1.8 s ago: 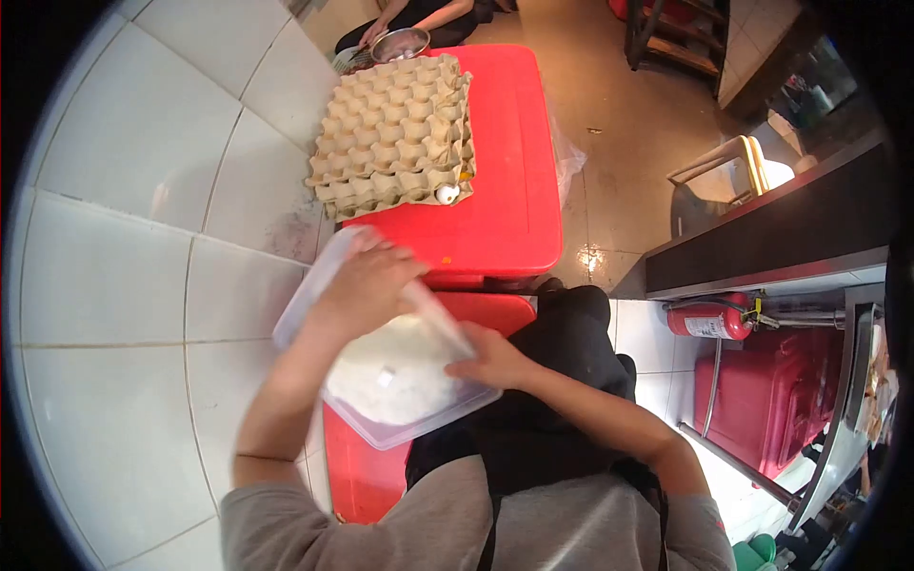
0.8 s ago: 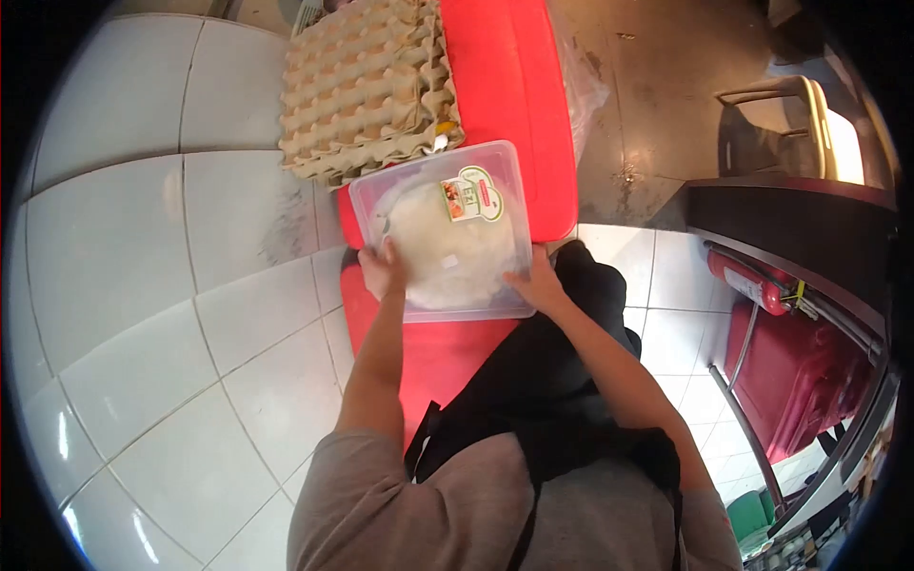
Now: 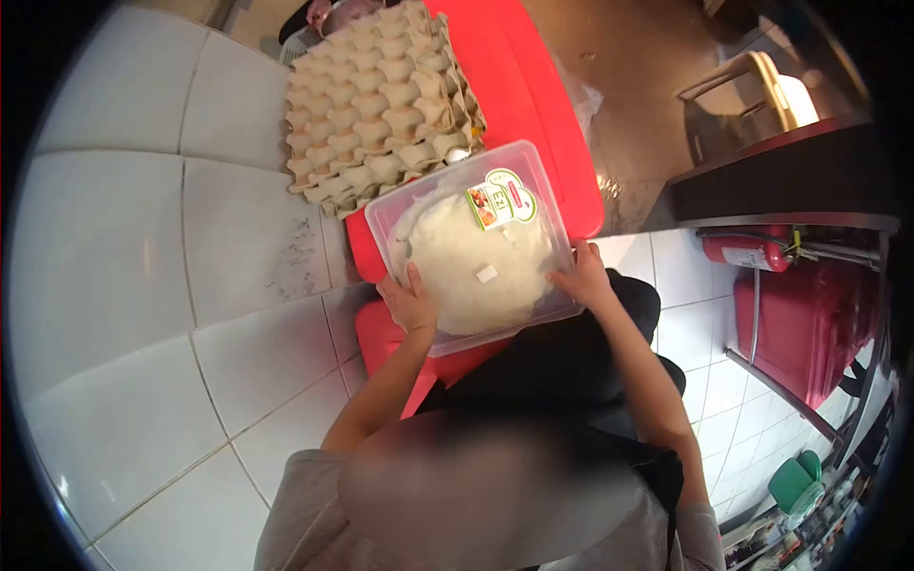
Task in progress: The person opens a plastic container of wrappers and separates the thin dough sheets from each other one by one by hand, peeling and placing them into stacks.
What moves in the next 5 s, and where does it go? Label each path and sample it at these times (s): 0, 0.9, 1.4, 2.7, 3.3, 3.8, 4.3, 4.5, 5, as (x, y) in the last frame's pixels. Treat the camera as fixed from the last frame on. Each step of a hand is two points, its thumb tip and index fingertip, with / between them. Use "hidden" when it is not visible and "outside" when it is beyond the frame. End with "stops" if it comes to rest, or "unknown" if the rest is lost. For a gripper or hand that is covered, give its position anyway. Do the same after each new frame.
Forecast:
clear plastic lid with label: (471, 246) (460, 292) (354, 101) stops
stack of round dough wrappers: (476, 263) (425, 306) (461, 265) (501, 285) (552, 298) (518, 273) (500, 293) (519, 278) (561, 270)
left hand: (414, 264)/(391, 271) (336, 301)/(338, 267) (281, 146)/(278, 135) (472, 270)/(467, 265) (474, 181)/(486, 229) (487, 179)/(484, 216) (515, 273)/(509, 255) (512, 250)/(493, 236) (464, 189)/(497, 184)
right hand: (551, 276)/(567, 244) (597, 302)/(590, 277) (487, 257)/(485, 222) (506, 275)/(530, 259) (485, 261)/(512, 279) (571, 203)/(566, 237) (507, 251)/(532, 251) (537, 216)/(539, 233) (479, 244)/(501, 253)

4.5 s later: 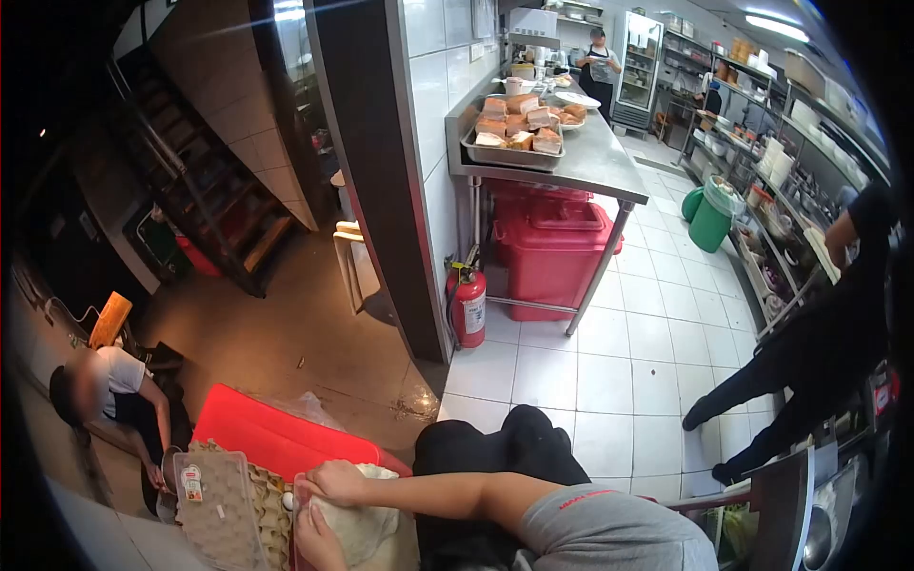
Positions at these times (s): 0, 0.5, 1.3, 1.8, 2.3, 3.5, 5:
stack of round dough wrappers: (360, 514) (360, 489) (352, 528) (361, 521) (367, 507) (356, 525) (363, 525)
left hand: (312, 506)/(310, 511) (265, 504)/(280, 492) (321, 523)/(309, 519) (292, 506)/(310, 509) (287, 502)/(310, 507) (298, 508)/(321, 523) (311, 509)/(335, 521)
right hand: (298, 486)/(320, 490) (281, 513)/(302, 511) (316, 477)/(334, 482) (304, 500)/(321, 503) (297, 499)/(311, 500) (301, 504)/(305, 497) (315, 491)/(325, 491)

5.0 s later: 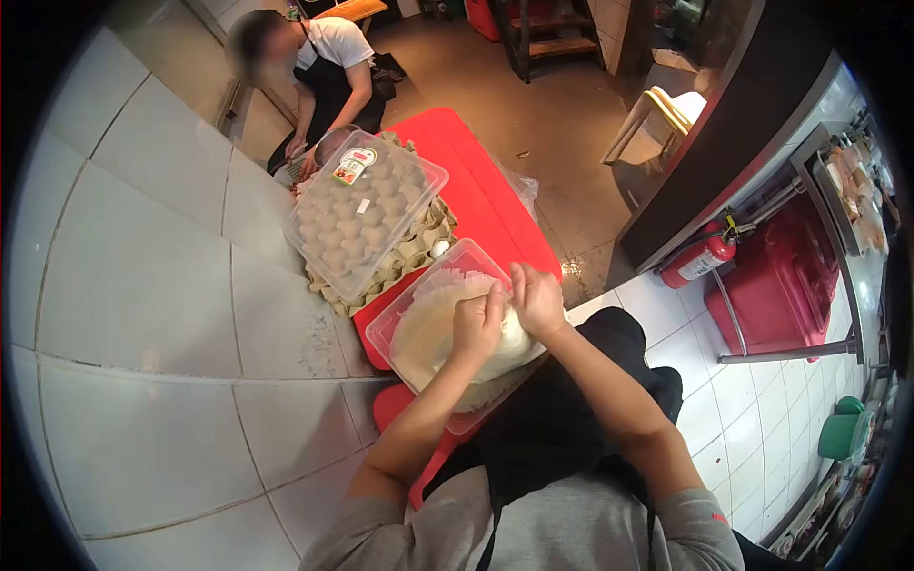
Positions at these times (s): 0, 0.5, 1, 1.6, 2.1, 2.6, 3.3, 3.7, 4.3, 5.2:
stack of round dough wrappers: (506, 337) (517, 335) (490, 337) (510, 334) (494, 311) (490, 334) (512, 331) (513, 331) (501, 334) (517, 322)
left hand: (495, 284)/(495, 313) (449, 261)/(461, 292) (479, 323)/(475, 315) (469, 256)/(472, 289) (460, 264)/(457, 269) (484, 278)/(472, 287) (500, 256)/(497, 285) (487, 260)/(486, 284) (454, 267)/(456, 285) (474, 234)/(479, 265)
right hand: (508, 270)/(513, 278) (477, 286)/(484, 290) (526, 275)/(529, 289) (487, 293)/(496, 307) (553, 245)/(549, 282) (505, 294)/(516, 313) (528, 257)/(539, 285) (541, 268)/(548, 298) (515, 266)/(531, 291) (520, 251)/(534, 271)

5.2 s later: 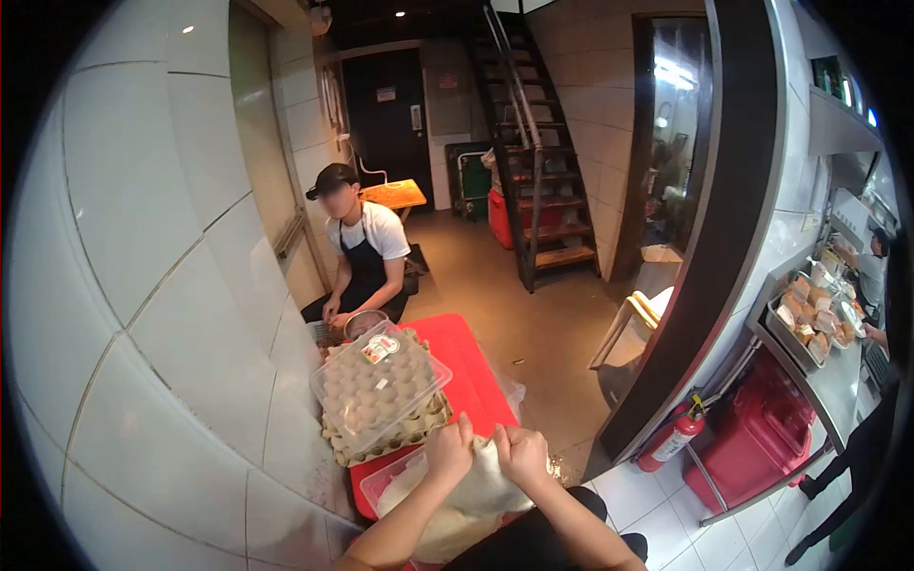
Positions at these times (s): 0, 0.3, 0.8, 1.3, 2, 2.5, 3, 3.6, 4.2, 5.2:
stack of round dough wrappers: (488, 480) (482, 476) (466, 470) (473, 493) (474, 495) (480, 480) (492, 489) (504, 487) (529, 501) (530, 513)
left hand: (465, 416)/(466, 440) (464, 423)/(462, 446) (472, 452)/(464, 443) (467, 445)/(467, 460) (475, 448)/(474, 467) (474, 451)/(471, 454) (467, 429)/(465, 456) (477, 426)/(480, 453) (486, 430)/(482, 453) (521, 448)/(509, 474)
right hand: (495, 430)/(504, 446) (506, 425)/(509, 445) (504, 413)/(509, 436) (489, 441)/(495, 463) (471, 451)/(477, 464) (489, 466)/(495, 459) (473, 458)/(487, 469) (496, 443)/(507, 459) (493, 463)/(501, 452) (550, 439)/(555, 437)

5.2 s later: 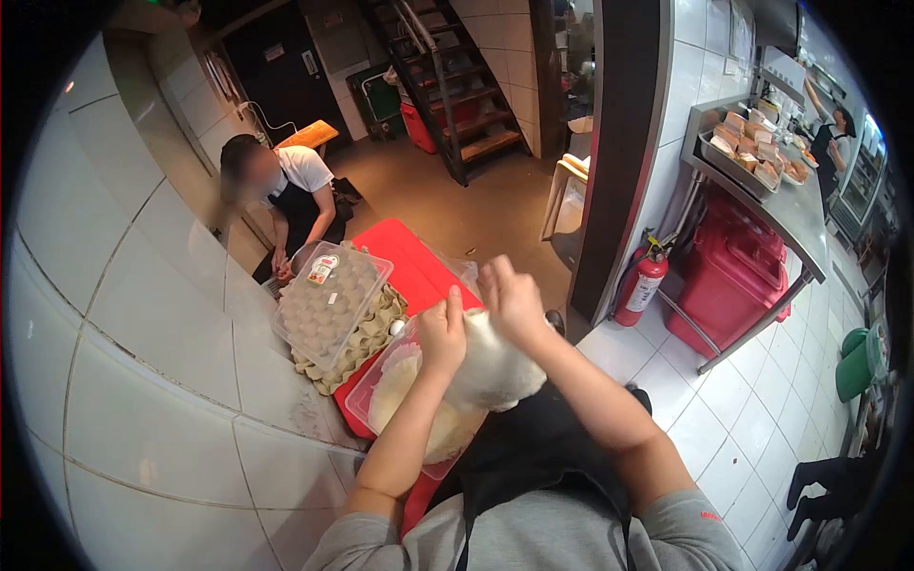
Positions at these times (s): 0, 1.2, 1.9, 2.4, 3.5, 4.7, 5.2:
stack of round dough wrappers: (493, 360) (524, 351) (530, 362) (535, 344) (544, 359) (539, 372) (512, 338)
left hand: (458, 292)/(459, 326) (521, 301)/(509, 315) (511, 280)/(507, 312) (525, 292)/(516, 297) (518, 283)/(518, 317) (505, 290)/(500, 324) (484, 339)/(484, 319)
right hand: (484, 275)/(489, 273) (539, 280)/(550, 299) (535, 289)/(539, 289) (585, 276)/(580, 281) (535, 296)/(541, 294) (518, 309)/(525, 309) (569, 254)/(558, 269)

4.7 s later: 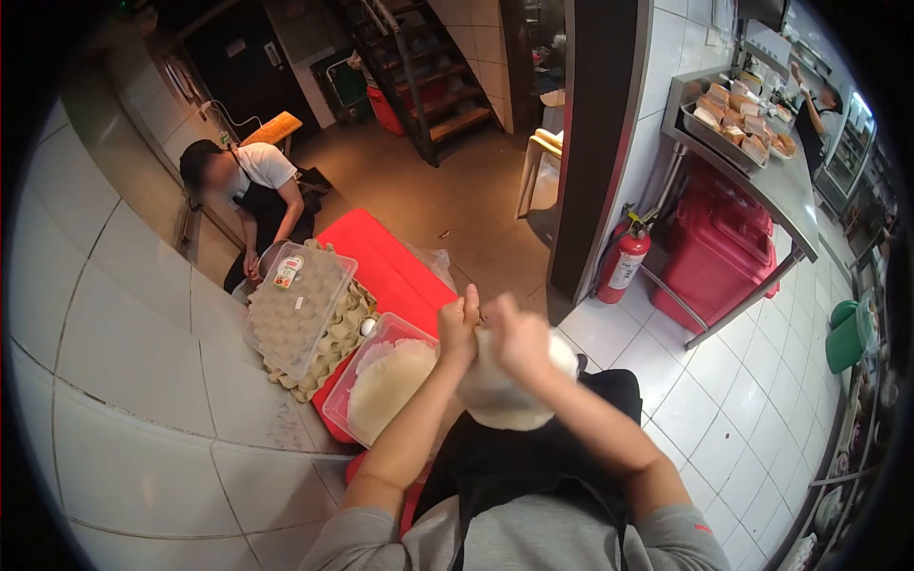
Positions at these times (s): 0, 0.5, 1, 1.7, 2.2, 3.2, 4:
stack of round dough wrappers: (514, 377) (480, 348) (520, 387) stops
left hand: (472, 289)/(469, 325) (448, 351)/(448, 327) (559, 430)/(552, 402) (547, 411)/(535, 411) (540, 398)/(539, 406) (519, 404)/(520, 405) (530, 409)/(519, 391)
right hand: (487, 311)/(495, 310) (540, 249)/(529, 265) (585, 355)/(544, 364) (565, 400)/(553, 377) (556, 410)/(552, 380) (544, 416)/(551, 380) (541, 414)/(544, 387)

